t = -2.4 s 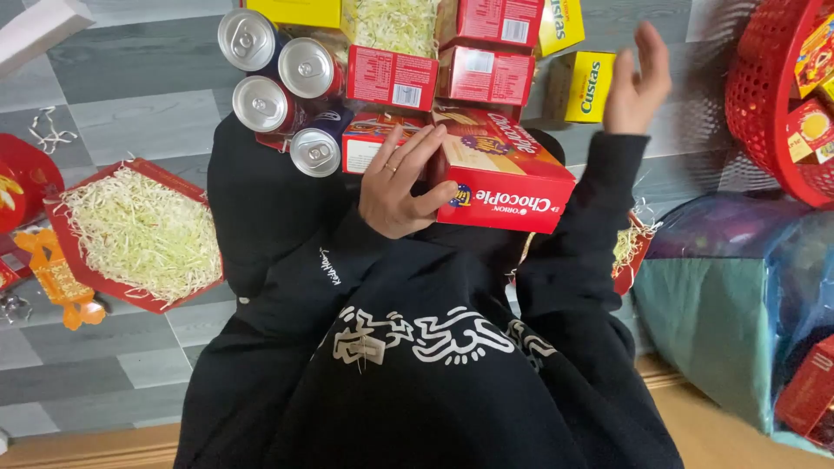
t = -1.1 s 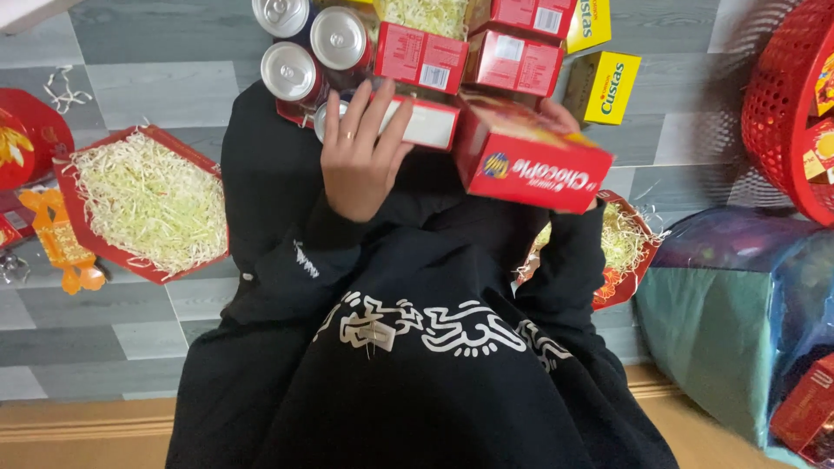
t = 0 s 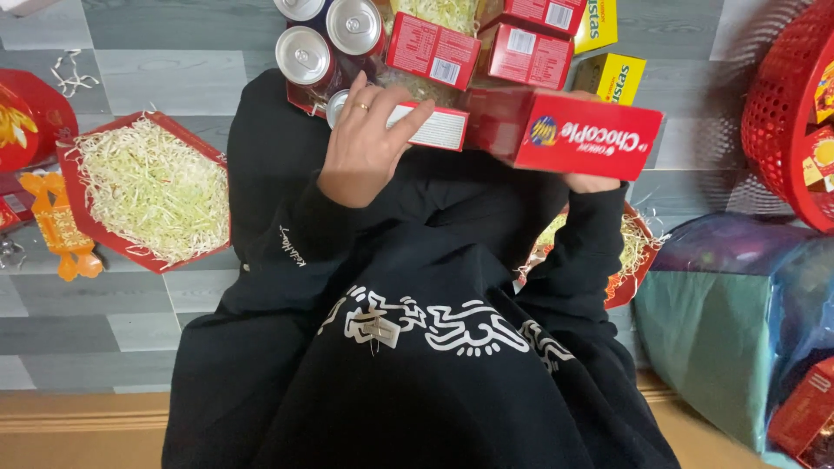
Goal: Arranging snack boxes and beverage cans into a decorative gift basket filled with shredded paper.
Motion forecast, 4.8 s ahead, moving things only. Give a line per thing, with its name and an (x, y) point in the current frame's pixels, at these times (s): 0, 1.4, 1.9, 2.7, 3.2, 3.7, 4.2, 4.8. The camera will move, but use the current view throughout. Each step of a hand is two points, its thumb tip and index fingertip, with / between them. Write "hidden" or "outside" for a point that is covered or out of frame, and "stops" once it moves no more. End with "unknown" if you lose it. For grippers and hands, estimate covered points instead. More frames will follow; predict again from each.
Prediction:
large red ChocoPie box: (567, 133) (547, 155) (533, 157) (534, 157) (544, 152) (545, 150) (539, 152) (542, 140)
red Cosy Marie biscuit box: (433, 52) (433, 52) (433, 52) (433, 52) (433, 52) (451, 54) (457, 45) (468, 13)
left hand: (410, 133)/(429, 102) (431, 160)/(443, 94) (389, 131)/(376, 96) (423, 159)/(425, 138) (349, 139)/(346, 129) (423, 48)/(443, 18) (414, 51)/(440, 9) (423, 16)/outside
right hand: (608, 134)/(553, 115) (541, 138)/(578, 91) (584, 127)/(594, 108) (644, 148)/(636, 134) (555, 198)/(585, 168) (562, 200)/(591, 164) (566, 208)/(599, 162) (590, 156)/(603, 129)

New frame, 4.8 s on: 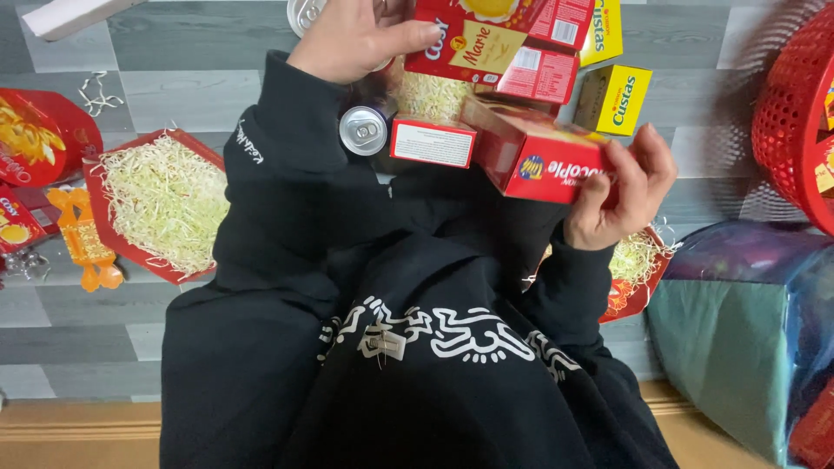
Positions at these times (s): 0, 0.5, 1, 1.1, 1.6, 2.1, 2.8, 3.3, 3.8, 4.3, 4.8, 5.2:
large red ChocoPie box: (545, 156) (547, 172) (538, 184) (538, 183) (535, 182) (516, 172) stops
red Cosy Marie biscuit box: (472, 36) (456, 39) (461, 79) (473, 85) (451, 47) (467, 81) (527, 16) (411, 40) (419, 69) (412, 75) (407, 76) (406, 90)
red snack box with white label: (433, 142) (433, 142) (433, 142) (433, 142) (433, 142) (433, 142) (433, 142) (416, 145) (419, 155) (419, 160) (418, 161) (425, 158)
blue soda can: (364, 129) (364, 129) (364, 129) (364, 129) (364, 129) (364, 129) (364, 129) (353, 116) (346, 106) (353, 122) (360, 137) (360, 137)
left hand: (429, 39)/(430, 1) (413, 71)/outside (407, 110)/(428, 38) (431, 113)/(444, 45) (405, 52)/outside (442, 54)/(453, 31) outside (401, 157)/(406, 110) (403, 165)/(410, 131) (413, 161)/(415, 126) (439, 205)/(471, 202) (427, 153)/(437, 130)
right hand: (594, 170)/(607, 143) (589, 235)/(633, 183) (523, 269)/(629, 208) (527, 270)/(632, 210) (536, 284)/(626, 216) (671, 107)/(656, 66) (541, 89)/outside (471, 80)/outside (448, 101)/(430, 35) (431, 118)/(424, 61) (423, 116)/(415, 69) (452, 108)/(430, 77)

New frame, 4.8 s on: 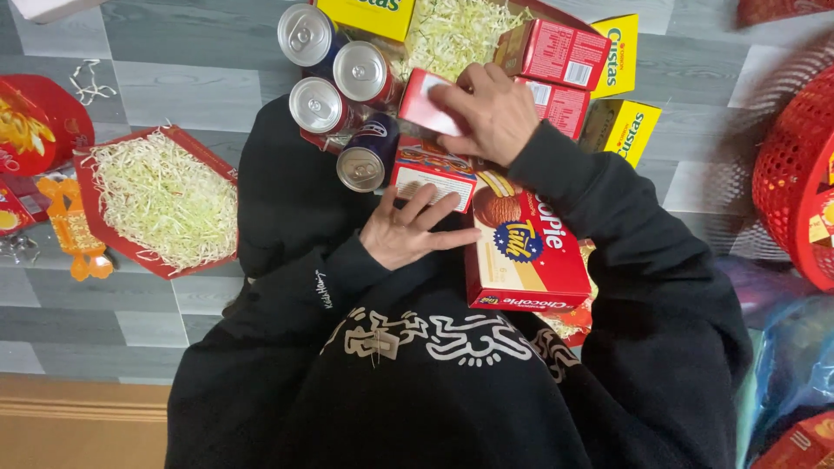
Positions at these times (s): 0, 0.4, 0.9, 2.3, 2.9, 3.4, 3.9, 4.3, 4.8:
large red ChocoPie box: (524, 242) (524, 242) (531, 217) (560, 187) (556, 188) (562, 187) (571, 192) (575, 195) (570, 190)
red Cosy Marie biscuit box: (437, 104) (436, 121) (473, 118) stops
red snack box with white label: (433, 180) (441, 179) (445, 167) (424, 160) (422, 164) (451, 171) stops
left hand: (448, 222)/(481, 223) (441, 170)/(455, 151) (444, 166)/(465, 148) (490, 194)/(498, 156) (490, 199)/(497, 163) (419, 147)/(411, 115) outside outside outside
right hand: (440, 134)/(437, 88) (470, 130)/(451, 99) (531, 226)/(571, 191) (535, 193)/(570, 145) (575, 171)/(587, 139) (572, 179)/(589, 138) (565, 179)/(597, 142) (572, 178)/(598, 141) (587, 230)/(606, 192)

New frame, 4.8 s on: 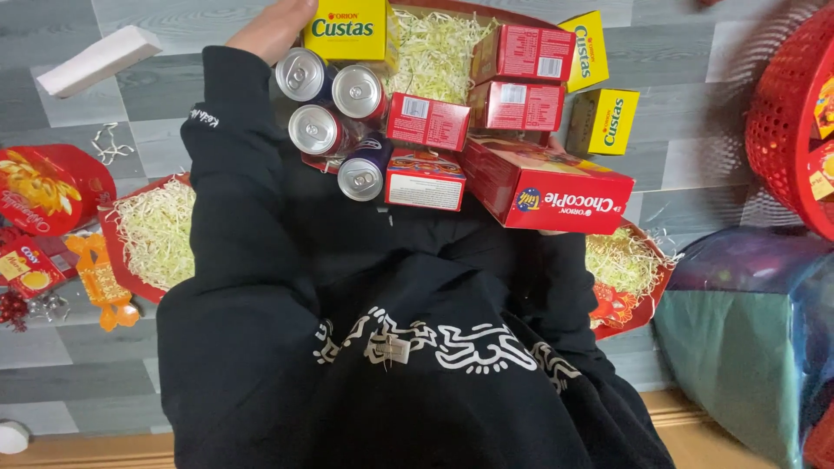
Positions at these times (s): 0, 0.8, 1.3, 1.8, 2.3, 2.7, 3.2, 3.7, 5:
red snack box with white label: (425, 184) (425, 184) (432, 186) (436, 186) (436, 161) (437, 167) (435, 180) (432, 181) (417, 173)
left hand: (307, 3)/(307, 6) (288, 30)/outside (417, 206)/(412, 181) (418, 192)/(418, 166) (406, 175)/(409, 135) (409, 183)/(411, 131) (411, 207)/(415, 151) (414, 219)/(402, 158) (503, 207)/(506, 155)
right hand: (572, 224)/(587, 186) (572, 171)/(577, 135) (582, 171)/(579, 142) (541, 203)/(624, 156) (543, 209)/(620, 156) (543, 212)/(616, 158) (543, 217)/(601, 163) (561, 211)/(593, 173) (527, 54)/(534, 5)

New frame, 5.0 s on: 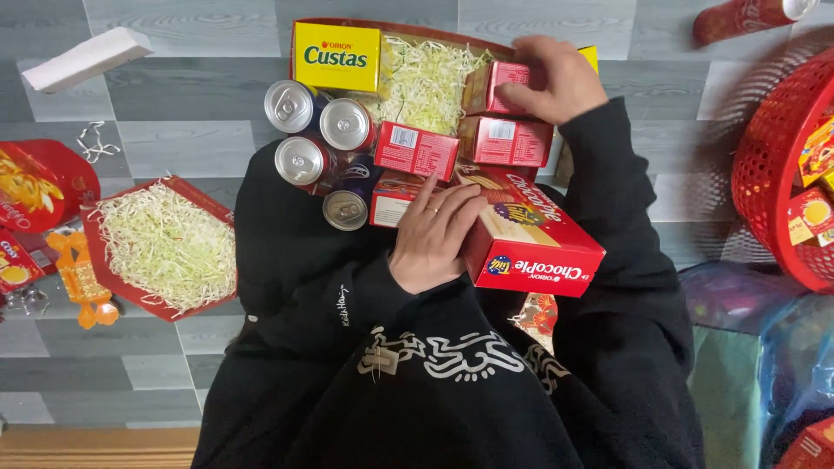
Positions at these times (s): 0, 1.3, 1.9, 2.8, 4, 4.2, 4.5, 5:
large red ChocoPie box: (528, 234) (512, 276) (527, 255) (550, 249) (546, 257) (543, 254) (541, 248) (537, 254)
red Cosy Marie biscuit box: (416, 151) (416, 151) (431, 148) (434, 140) (428, 156) stops
red snack box with white label: (397, 202) (392, 205) (412, 198) (412, 198) (421, 191) (420, 197) (418, 203) (416, 218)
left hand: (479, 243)/(483, 196) (466, 237)/(468, 182) (397, 138)/(418, 116) (393, 144)/(412, 111) (439, 208)/(459, 165) (439, 206)/(458, 175) (430, 204)/(450, 185) (416, 217)/(426, 200)
right hand: (510, 92)/(519, 46) (513, 89)/(522, 49) (563, 228)/(584, 191) (522, 231)/(577, 179) (537, 244)/(583, 188) (529, 243)/(581, 186) (526, 237)/(581, 186) (557, 224)/(609, 185)

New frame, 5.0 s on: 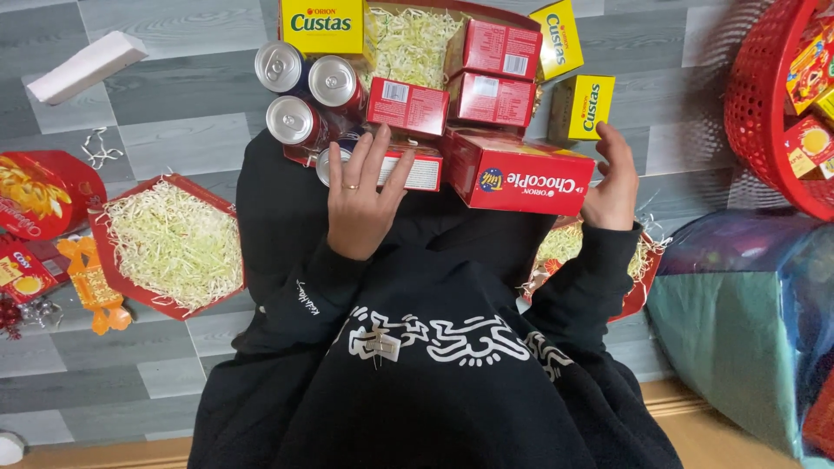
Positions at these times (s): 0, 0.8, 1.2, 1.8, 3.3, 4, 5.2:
large red ChocoPie box: (519, 173) (519, 173) (519, 173) (519, 173) (526, 161) (527, 163) (621, 127)
red snack box with white label: (405, 169) (405, 162) (405, 162) (405, 162) (388, 155) (400, 179) (403, 160)
yellow Custas box: (582, 107) (582, 107) (582, 107) (582, 107) (600, 134) (601, 135) hidden
left hand: (407, 175)/(413, 150) (305, 175)/(309, 171) (355, 182)/(342, 160) (360, 87)/(357, 57) (481, 191)/(481, 117) (398, 170)/(409, 145) (395, 166)/(392, 134)
right hand: (552, 174)/(600, 126) (482, 251)/(503, 255) (466, 227)/(492, 254) (679, 171)/(675, 178) (571, 150)/(623, 123) (550, 158)/(546, 137) (630, 176)/(642, 144)

